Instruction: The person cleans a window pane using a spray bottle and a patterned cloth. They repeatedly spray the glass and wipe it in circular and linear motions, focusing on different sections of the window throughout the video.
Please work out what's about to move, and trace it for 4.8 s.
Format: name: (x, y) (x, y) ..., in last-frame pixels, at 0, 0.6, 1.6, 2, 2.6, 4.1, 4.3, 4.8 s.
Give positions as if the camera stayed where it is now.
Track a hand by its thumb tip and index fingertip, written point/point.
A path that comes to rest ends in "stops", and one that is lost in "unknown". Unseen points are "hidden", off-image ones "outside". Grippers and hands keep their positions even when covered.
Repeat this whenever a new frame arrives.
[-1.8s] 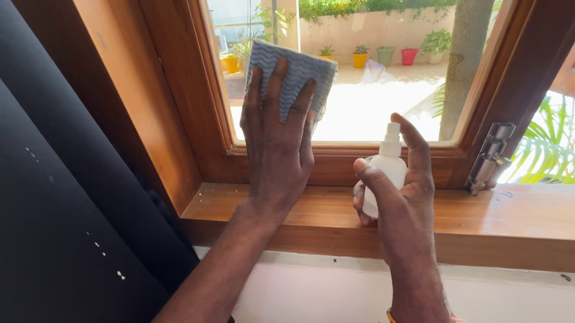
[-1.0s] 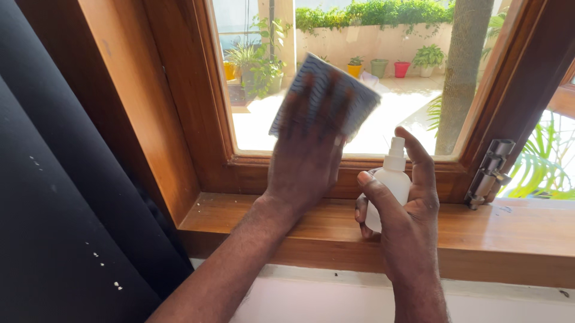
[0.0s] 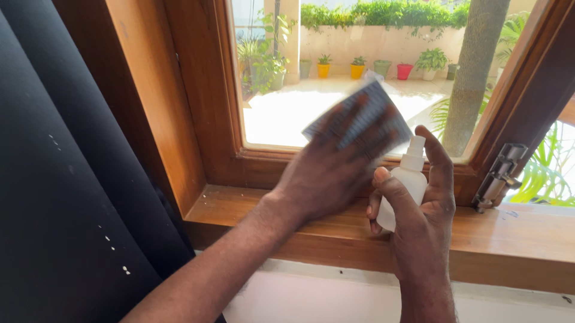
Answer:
blue wavy-patterned cloth: (359, 126) (340, 106) (329, 87) (333, 98) (345, 104) (366, 113) (334, 80) (312, 73)
left hand: (376, 171)/(392, 120) (335, 129)/(379, 99) (338, 119)/(344, 80) (348, 128)/(342, 106) (347, 134)/(356, 106) (357, 141)/(387, 104) (339, 121)/(363, 82) (323, 113)/(336, 75)

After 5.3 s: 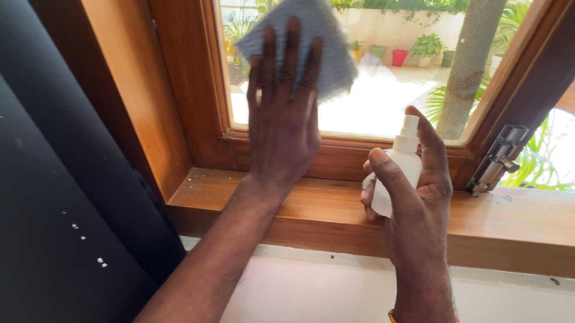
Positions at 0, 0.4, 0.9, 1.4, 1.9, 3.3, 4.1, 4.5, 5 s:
blue wavy-patterned cloth: (296, 50) (346, 79) (343, 73) (337, 67) (327, 58) (361, 88) (383, 93) (409, 63) (449, 76)
small white spray bottle: (398, 171) (398, 172) (398, 173) (396, 171) (396, 170) (359, 148) (328, 120) (328, 120) (331, 125)
left hand: (309, 89)/(320, 50) (337, 109)/(368, 77) (335, 106)/(368, 71) (335, 104)/(368, 72) (343, 98)/(351, 62) (373, 155)/(354, 135) (347, 126)/(329, 97) (345, 126)/(329, 102) (348, 129)/(334, 109)
right hand: (375, 155)/(410, 111) (373, 157)/(409, 111) (373, 157)/(410, 110) (371, 156)/(408, 109) (371, 153)/(408, 107) (358, 188)/(372, 129) (371, 112)/(381, 79) (383, 75)/(388, 52) (430, 72)/(453, 63)

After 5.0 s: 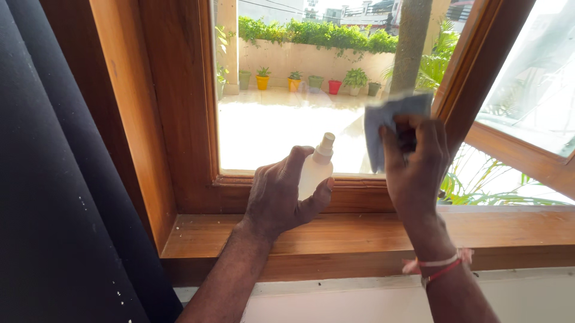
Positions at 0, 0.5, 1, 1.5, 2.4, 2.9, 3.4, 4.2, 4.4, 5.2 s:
blue wavy-patterned cloth: (397, 132) (394, 145) (403, 154) (400, 152) (362, 149) (345, 144) (348, 150) (346, 148) (325, 146) (357, 168)
small white spray bottle: (315, 171) (314, 173) (313, 169) (293, 186) (273, 186) (270, 184) (272, 182) (267, 189) (268, 190) (277, 187)
left hand: (330, 176)/(316, 158) (330, 177)/(315, 159) (330, 176)/(315, 158) (313, 191)/(285, 169) (297, 187)/(266, 173) (296, 188)/(262, 174) (295, 189)/(260, 174) (293, 195)/(259, 180) (295, 196)/(261, 181) (300, 194)/(266, 178)
right hand: (384, 128)/(399, 123) (379, 137)/(394, 137) (389, 145)/(400, 147) (386, 145)/(404, 137) (349, 139)/(360, 139) (339, 136)/(352, 136) (339, 140)/(350, 135) (339, 128)/(351, 130) (323, 130)/(335, 132) (352, 141)/(364, 146)

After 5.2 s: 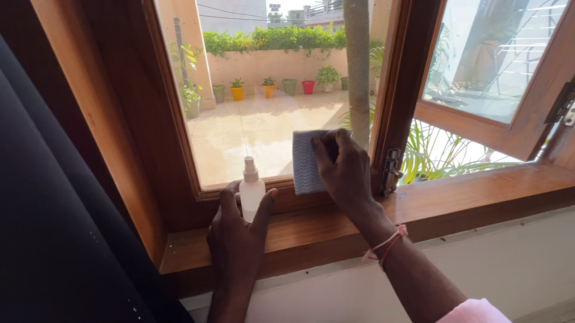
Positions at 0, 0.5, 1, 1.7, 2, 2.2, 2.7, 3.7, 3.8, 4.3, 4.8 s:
blue wavy-patterned cloth: (321, 161) (314, 157) (306, 151) (313, 118) (281, 151) (283, 117) (238, 128) (250, 148) (251, 130) (324, 135) (349, 136)
small white spray bottle: (252, 192) (252, 192) (248, 195) (248, 193) (244, 194) (239, 194) (228, 198) (227, 196) (231, 195) (237, 191) (240, 191)
left hand: (272, 194)/(241, 185) (273, 194)/(241, 186) (270, 197)/(237, 188) (270, 196)/(238, 188) (265, 194)/(236, 186) (260, 194)/(231, 186) (245, 196)/(222, 186) (243, 194)/(219, 183) (247, 193)/(223, 182) (253, 190)/(227, 182) (257, 191)/(229, 184)
right hand: (312, 139)/(323, 141) (295, 156)/(309, 147) (288, 152)/(301, 142) (292, 125)/(301, 122) (266, 157)/(273, 152) (264, 126)/(275, 123) (218, 139)/(225, 128) (233, 158)/(233, 146) (233, 140)/(236, 127) (306, 137)/(312, 126) (332, 136)/(342, 124)

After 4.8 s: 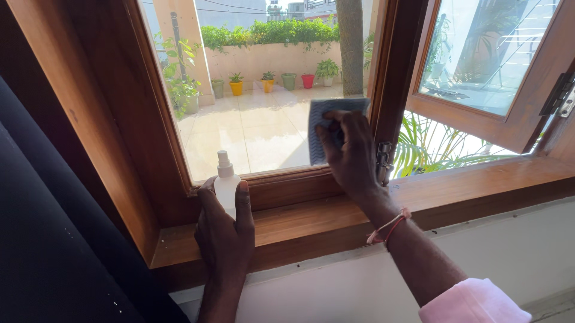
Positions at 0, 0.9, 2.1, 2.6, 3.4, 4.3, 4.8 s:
blue wavy-patterned cloth: (337, 131) (316, 144) (312, 108) (300, 112) (273, 137) (297, 161) (289, 165)
right hand: (320, 131)/(330, 119) (300, 143)/(310, 130) (291, 110)/(300, 98) (279, 114)/(289, 102) (257, 140)/(266, 127) (277, 158)/(286, 148) (271, 163)/(280, 151)

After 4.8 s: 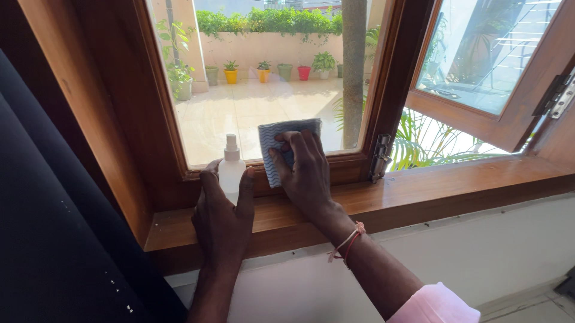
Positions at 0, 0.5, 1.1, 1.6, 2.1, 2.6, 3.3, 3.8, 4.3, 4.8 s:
blue wavy-patterned cloth: (291, 152) (286, 146) (255, 133) (250, 133) (239, 133) (228, 135) (218, 124) (265, 133) (291, 130) (311, 132)
small white spray bottle: (232, 171) (231, 172) (229, 170) (223, 169) (211, 170) (209, 170) (197, 170) (209, 169) (223, 167) (231, 168)
left hand: (250, 173)/(222, 165) (250, 172)/(223, 164) (247, 170)/(220, 162) (241, 169)/(212, 156) (228, 168)/(201, 155) (226, 172)/(189, 152) (215, 173)/(180, 155) (226, 172)/(191, 154) (239, 172)/(207, 152) (246, 173)/(216, 153)
right hand: (273, 149)/(282, 137) (266, 142)/(276, 132) (240, 136)/(247, 122) (234, 134)/(241, 120) (222, 134)/(227, 116) (213, 139)/(213, 117) (197, 131)/(198, 103) (245, 137)/(248, 114) (270, 132)/(279, 111) (294, 130)/(307, 112)

